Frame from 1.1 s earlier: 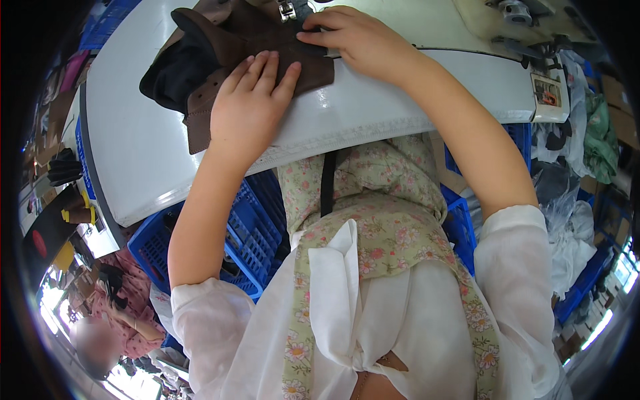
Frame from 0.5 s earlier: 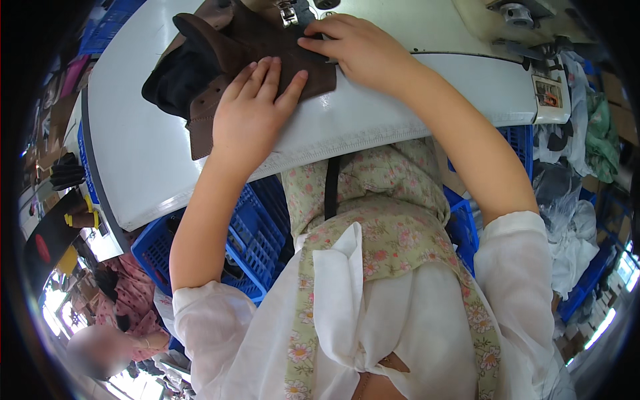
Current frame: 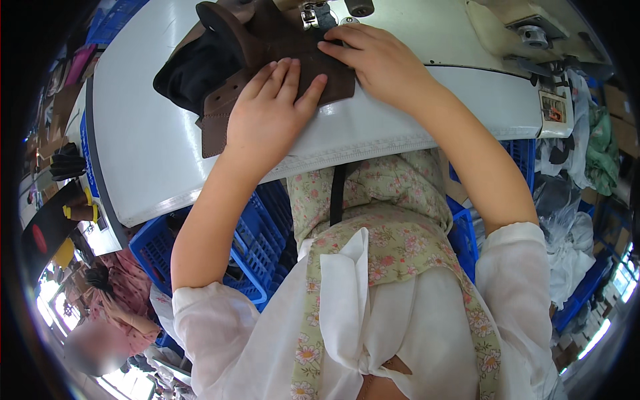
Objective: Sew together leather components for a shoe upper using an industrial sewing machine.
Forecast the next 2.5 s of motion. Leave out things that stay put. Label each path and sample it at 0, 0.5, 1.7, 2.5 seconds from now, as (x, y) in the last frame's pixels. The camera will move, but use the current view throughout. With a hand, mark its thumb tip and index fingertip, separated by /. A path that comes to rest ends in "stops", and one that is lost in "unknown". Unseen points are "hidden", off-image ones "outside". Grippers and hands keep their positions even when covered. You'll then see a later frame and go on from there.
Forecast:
brown leather shoe upper with black lining: (260, 52) (266, 47) (260, 32) (263, 18)
left hand: (294, 104)/(323, 74) (303, 97)/(328, 67) (288, 72)/(319, 45) (267, 65)/(303, 33)
right hand: (353, 59)/(326, 46) (356, 49)/(327, 39) (369, 34)/(328, 25) (363, 26)/(323, 19)

